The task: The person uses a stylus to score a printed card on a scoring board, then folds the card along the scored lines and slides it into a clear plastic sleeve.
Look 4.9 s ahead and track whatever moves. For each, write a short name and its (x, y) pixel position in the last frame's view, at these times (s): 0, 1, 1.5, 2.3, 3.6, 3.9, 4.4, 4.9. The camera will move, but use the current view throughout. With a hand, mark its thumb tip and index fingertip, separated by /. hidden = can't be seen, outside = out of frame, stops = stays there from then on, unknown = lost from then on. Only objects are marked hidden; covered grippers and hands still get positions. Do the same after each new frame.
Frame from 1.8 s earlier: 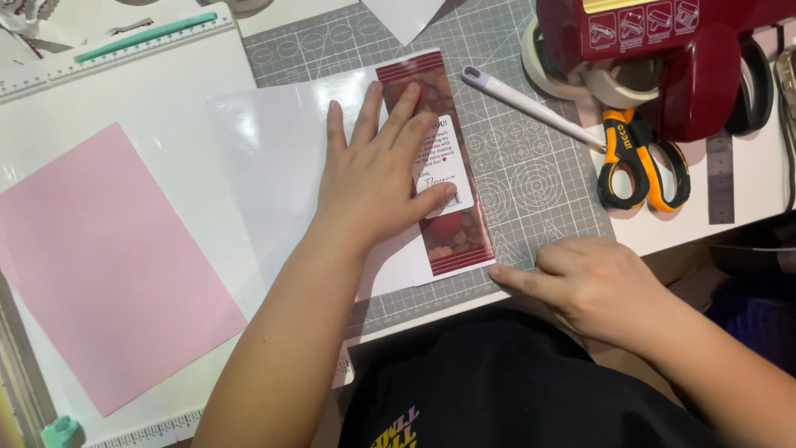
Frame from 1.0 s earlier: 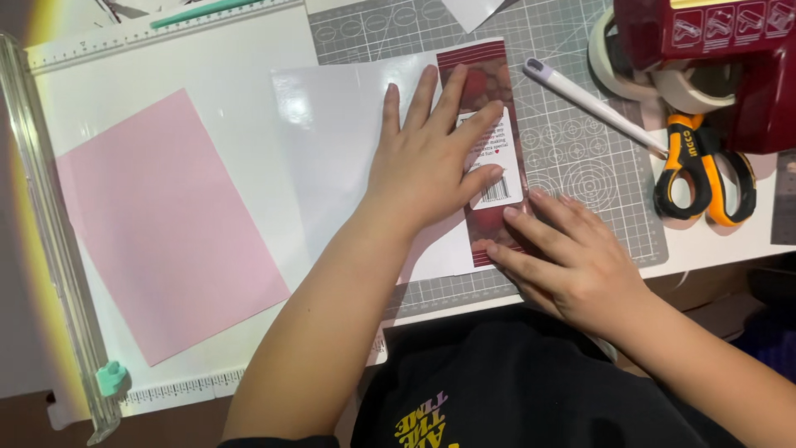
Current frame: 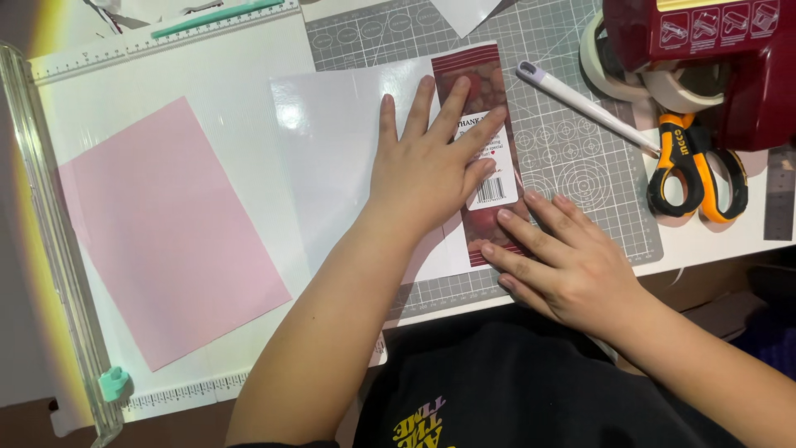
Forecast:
maroon printed paper wrapper with white back: (403, 171) (408, 171) (410, 176) (411, 172) (409, 172) (410, 173) (391, 187) (394, 189)
white pen-style craft knife: (586, 109) (587, 109) (572, 73) (583, 102) stops
left hand: (493, 163)/(500, 110) (487, 156)/(488, 101) (485, 155)/(475, 96) (488, 153)/(478, 90) (477, 148)/(464, 85) (473, 144)/(462, 82) (306, 175)/(246, 122) (321, 219)/(246, 179)
right hand: (502, 277)/(484, 249) (507, 137)/(501, 103) (501, 83)/(496, 44) (557, 298)/(535, 276) (505, 269)/(513, 198) (544, 321)/(538, 290) (461, 222)/(455, 158) (494, 232)/(495, 160)

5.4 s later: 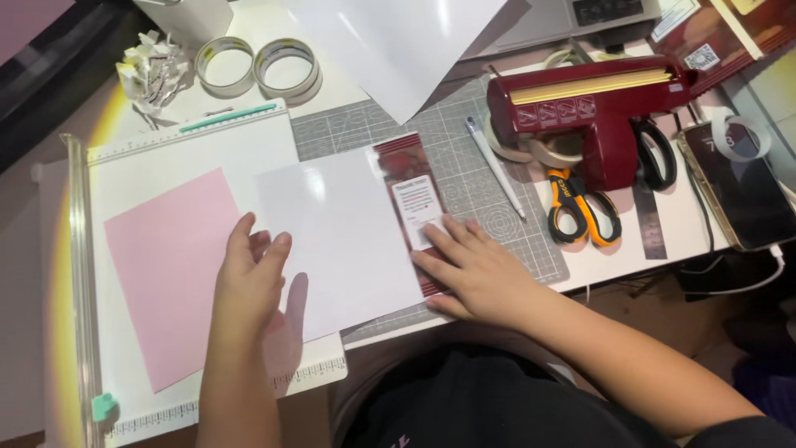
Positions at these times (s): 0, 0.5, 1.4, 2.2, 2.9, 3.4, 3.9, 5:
maroon printed paper wrapper with white back: (358, 234) (378, 223) (415, 209) stops
left hand: (285, 238)/(248, 224) (312, 255)/(287, 224) (407, 240)/(402, 196) (383, 221)/(366, 181) (377, 219)/(362, 180) (352, 176)/(346, 155) (349, 189)/(347, 167) (347, 172)/(342, 157)
right hand: (428, 303)/(414, 255) (450, 288)/(431, 250) (431, 199)/(414, 168) (412, 191)/(404, 181) (377, 180)/(368, 160) (372, 189)/(360, 169) stops

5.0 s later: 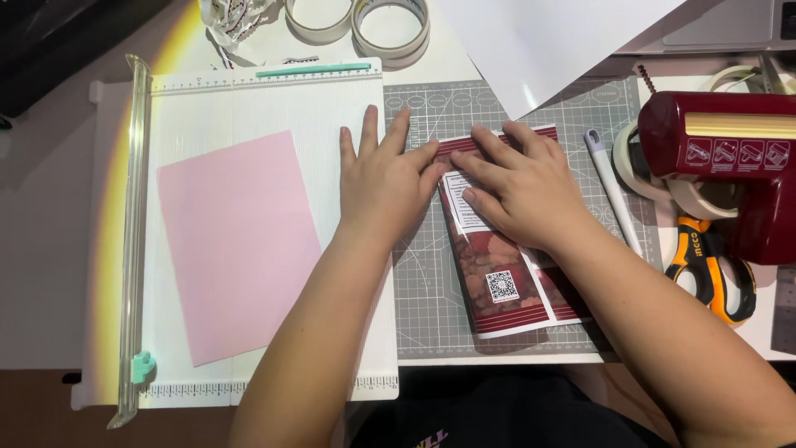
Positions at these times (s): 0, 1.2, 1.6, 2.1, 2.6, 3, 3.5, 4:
left hand: (441, 165)/(437, 144) (446, 179)/(447, 150) (453, 184)/(455, 154) (454, 191)/(456, 155) (459, 198)/(453, 152) (482, 237)/(453, 149) stops
right hand: (467, 190)/(458, 160) (498, 167)/(500, 156) (493, 178)/(496, 152) (495, 180)/(496, 155) (491, 291)/(465, 265) (484, 343)/(467, 314) (490, 341)/(472, 324) (488, 340)/(469, 325)

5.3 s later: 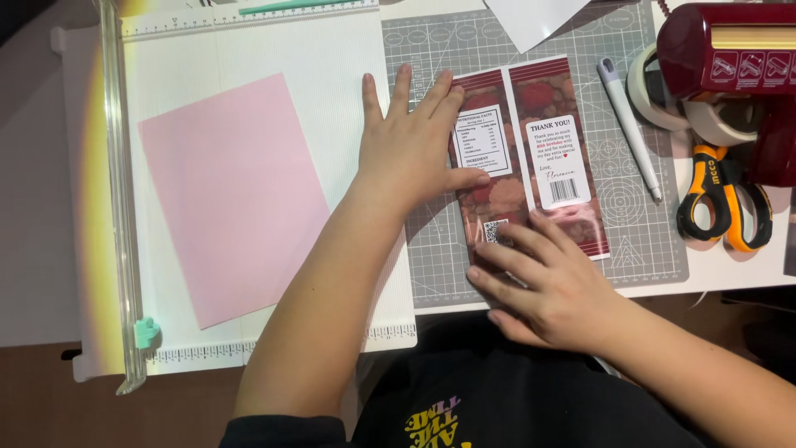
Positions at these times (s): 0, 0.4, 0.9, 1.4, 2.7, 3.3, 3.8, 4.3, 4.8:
maroon printed paper wrapper with white back: (529, 165) (529, 171) (530, 170) (527, 173) (526, 169) (527, 172) (521, 171) (512, 167) (519, 174)
left hand: (489, 179)/(458, 87) (487, 174)/(458, 87) (481, 158)/(457, 91) (460, 130)/(457, 91) (434, 114)/(444, 66) (475, 146)/(478, 116) (501, 195)/(482, 133) (508, 298)/(509, 250) (514, 299)/(519, 253)
right hand: (488, 314)/(471, 272) (493, 245)/(466, 225) (481, 275)/(464, 249) (487, 251)/(476, 219) (496, 286)/(468, 253) (488, 296)/(469, 262) (515, 161)/(503, 130) (462, 228)/(465, 122) (432, 121)/(462, 46)

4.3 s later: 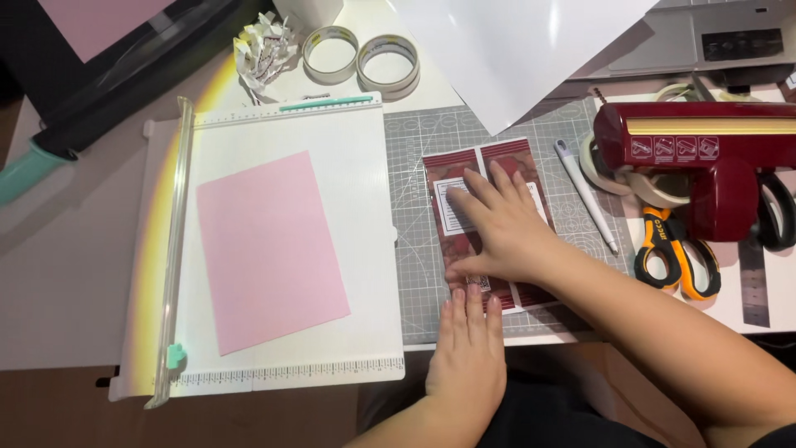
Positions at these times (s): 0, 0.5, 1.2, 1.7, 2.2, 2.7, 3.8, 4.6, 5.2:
maroon printed paper wrapper with white back: (491, 228) (497, 233) (494, 230) (491, 229) (499, 230) (496, 229) (509, 230) (496, 229) (497, 225)
left hand: (494, 344)/(493, 299) (499, 344)/(501, 301) (430, 219)/(433, 184) (414, 172)/(423, 157) (414, 174)/(423, 158) (418, 172)/(422, 155) (497, 168)/(462, 122) (498, 174)/(467, 129) (537, 337)/(507, 257)
right hand: (451, 279)/(451, 191) (425, 190)/(448, 135) (448, 165)/(432, 163) (439, 185)/(429, 169) (457, 278)/(449, 261) (508, 306)/(494, 280) (447, 359)/(460, 274) (516, 355)/(547, 273) (517, 352)/(549, 273)

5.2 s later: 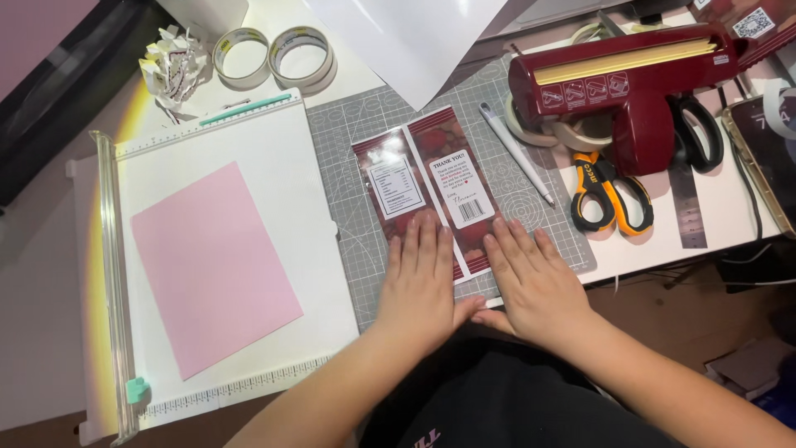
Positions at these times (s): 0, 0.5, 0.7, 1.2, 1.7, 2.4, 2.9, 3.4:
left hand: (486, 301)/(445, 229) (475, 344)/(454, 283) (422, 294)/(403, 244) (444, 339)/(416, 269) (446, 354)/(417, 289) (449, 349)/(415, 284) (476, 286)/(446, 228) (468, 267)/(449, 224)
right hand: (472, 320)/(487, 237) (525, 291)/(529, 228) (541, 260)/(529, 232) (409, 301)/(391, 223) (346, 221)/(341, 155) (479, 295)/(491, 210) (489, 309)/(505, 231) (490, 276)/(496, 226)

